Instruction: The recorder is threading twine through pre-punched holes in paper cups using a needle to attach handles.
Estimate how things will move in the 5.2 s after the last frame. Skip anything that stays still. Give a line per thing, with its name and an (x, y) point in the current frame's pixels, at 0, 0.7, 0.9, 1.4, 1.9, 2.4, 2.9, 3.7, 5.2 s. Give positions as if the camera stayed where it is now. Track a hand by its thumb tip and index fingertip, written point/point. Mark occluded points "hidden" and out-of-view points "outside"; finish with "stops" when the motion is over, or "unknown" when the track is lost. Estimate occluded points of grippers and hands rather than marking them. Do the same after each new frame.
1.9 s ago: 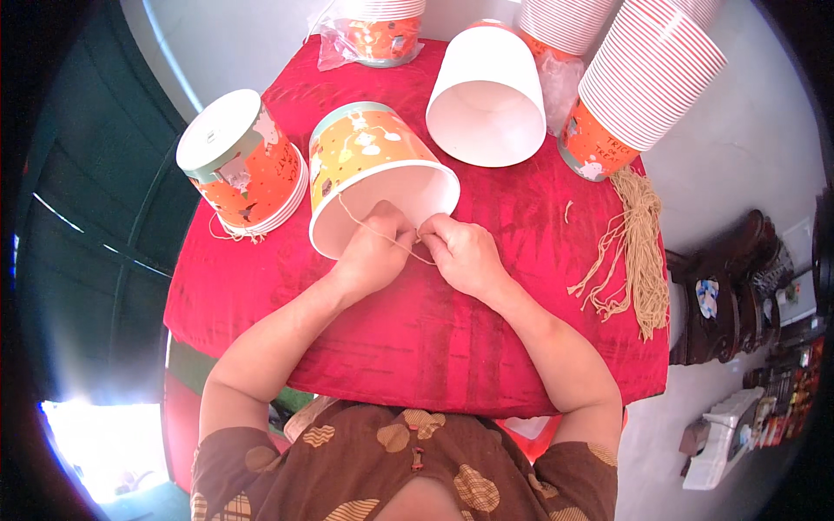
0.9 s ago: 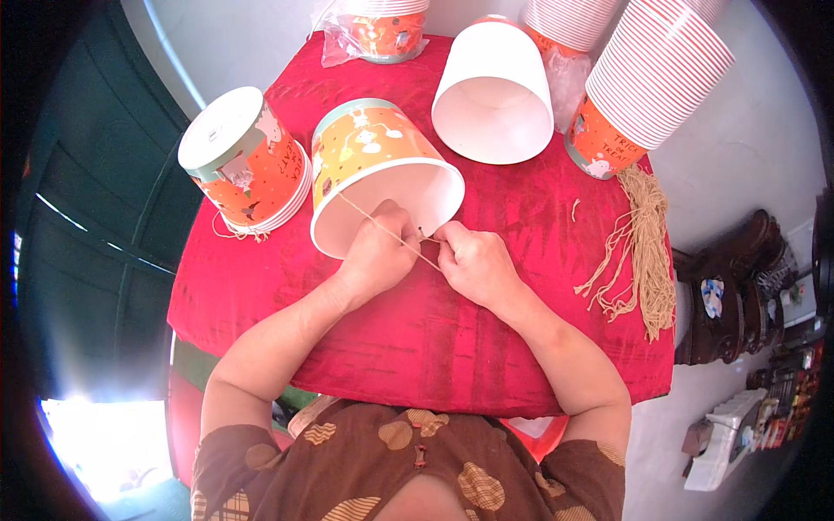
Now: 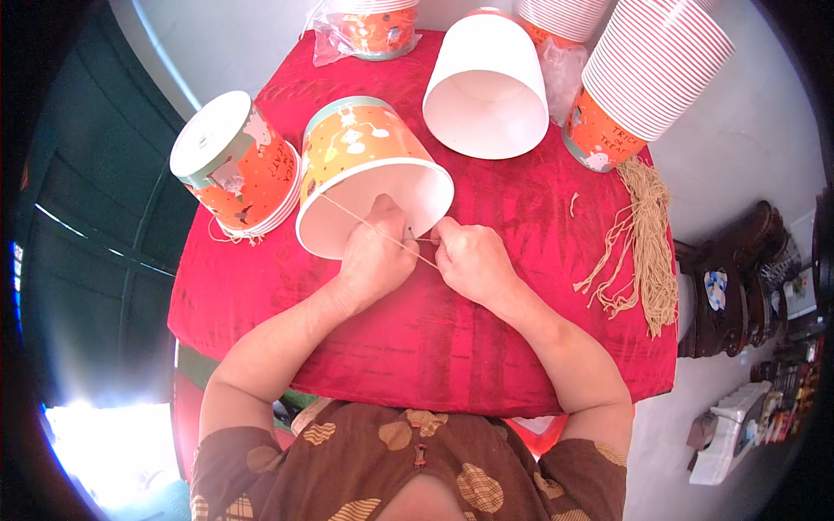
orange Halloween paper bucket with twine handle: (369, 172) (372, 171) (397, 161) (450, 119) (411, 154) (387, 148) (406, 167) (440, 147) (436, 174)
left hand: (399, 238)/(394, 237) (407, 245)/(403, 241) (419, 254)/(422, 240) (327, 200)/(337, 225) (317, 161)/(376, 156) (338, 174)/(360, 151) (373, 203)/(376, 163) (392, 217)/(351, 160) (423, 277)/(423, 272)
right hand: (442, 247)/(446, 240) (436, 215)/(448, 227) (461, 199)/(463, 222) (495, 182)/(482, 207) (474, 195)/(471, 217) (474, 203)/(454, 200) (457, 225)/(448, 227) (458, 220)/(475, 235) (452, 275)/(450, 262)

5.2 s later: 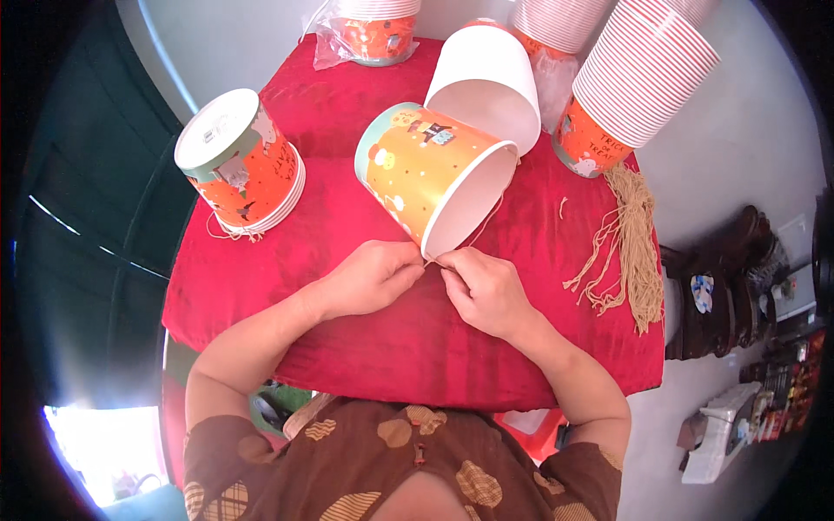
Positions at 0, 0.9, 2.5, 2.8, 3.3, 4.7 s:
orange Halloween paper bucket with twine handle: (433, 177) (445, 188) (446, 184) (400, 196) (393, 196) (388, 196)
left hand: (419, 275)/(419, 270) (389, 271)/(394, 270) (403, 314)/(402, 300) (422, 306)/(433, 290) (419, 277)/(427, 263) (426, 277)/(423, 274)
right hand: (448, 273)/(445, 260) (431, 274)/(425, 269) (498, 226)/(484, 242) (449, 260)/(449, 282) (449, 267)/(443, 277) (451, 282)/(450, 284)

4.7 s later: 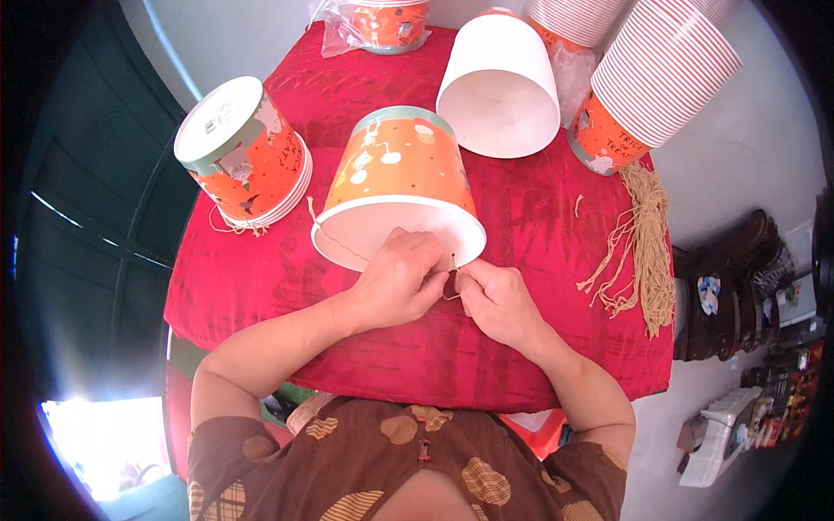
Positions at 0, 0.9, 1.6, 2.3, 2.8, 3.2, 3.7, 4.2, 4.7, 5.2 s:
orange Halloween paper bucket with twine handle: (400, 189) (404, 186) (447, 168) (425, 194) (417, 187) (416, 190) (399, 173) (409, 181) (406, 178) (386, 161)
left hand: (438, 273)/(435, 271) (429, 273)/(429, 269) (300, 166)/(322, 141) (327, 208)/(392, 188) (315, 189)/(389, 177) (315, 179)/(390, 178) (319, 183)/(372, 162) (378, 223)/(344, 167) (395, 232)/(338, 165) (281, 184)/(350, 155)
right hand: (464, 280)/(462, 281) (459, 270)/(460, 278) (500, 232)/(489, 254) (477, 238)/(478, 242) (485, 239)/(483, 252) (480, 247)/(478, 248) (491, 236)/(500, 222) (454, 284)/(449, 266) (462, 268)/(458, 274) (508, 224)/(515, 209)

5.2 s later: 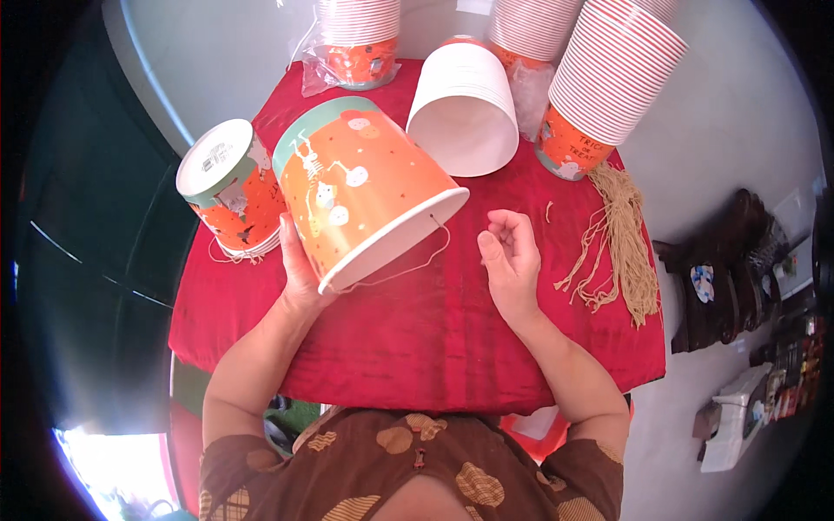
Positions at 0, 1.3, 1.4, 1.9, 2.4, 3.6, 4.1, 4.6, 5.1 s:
orange Halloween paper bucket with twine handle: (365, 189) (376, 212) (372, 210) (376, 209) (375, 212) (376, 213) (405, 209) stops
left hand: (274, 214)/(333, 186) (273, 232)/(316, 192) (269, 229)/(314, 191) (291, 255)/(307, 198) (300, 275)/(304, 204) (273, 259)/(301, 204) (311, 213)/(337, 197) (354, 241)/(320, 191) (353, 237)/(322, 187)
right hand: (479, 235)/(485, 221) (481, 261)/(478, 215) (486, 257)/(479, 225) (473, 254)/(454, 253) (471, 249)/(464, 268) (478, 248)/(460, 257) (467, 262)/(457, 268) (459, 265)/(447, 270) (457, 271)/(449, 271)

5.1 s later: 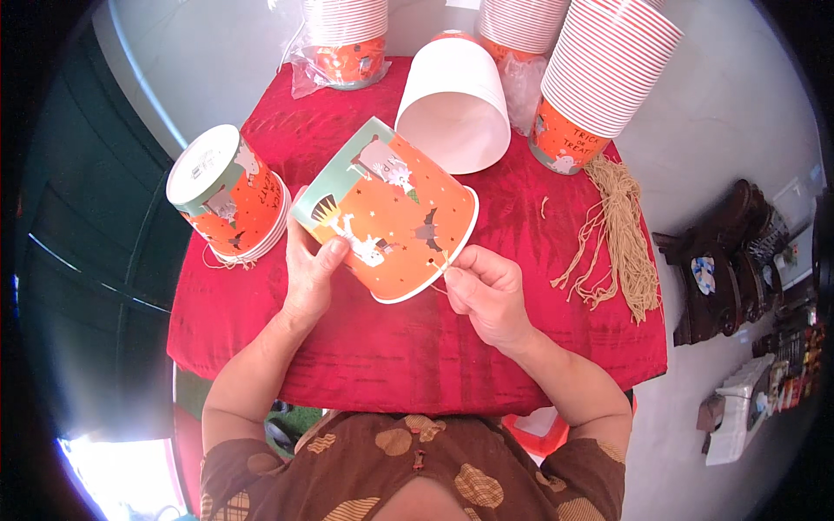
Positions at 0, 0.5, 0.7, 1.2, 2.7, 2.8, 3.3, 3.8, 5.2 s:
orange Halloween paper bucket with twine handle: (388, 211) (392, 214) (386, 210) (386, 208) (308, 209) (260, 222) (110, 227) (169, 158) (221, 181)
left hand: (341, 241)/(311, 191) (345, 250)/(316, 194) (340, 247)/(303, 195) (357, 257)/(290, 188) (265, 266)/(234, 193) (208, 290)/(195, 214) (89, 268)/(87, 263) (135, 187)/(133, 167) (192, 203)/(175, 136)
right hand: (449, 272)/(440, 272) (448, 275)/(443, 277) (451, 269)/(445, 274) (451, 269)/(455, 283) (456, 281)/(432, 258) (470, 263)/(444, 251) (457, 254)/(436, 261) (452, 258)/(436, 265) (451, 260)/(436, 269)

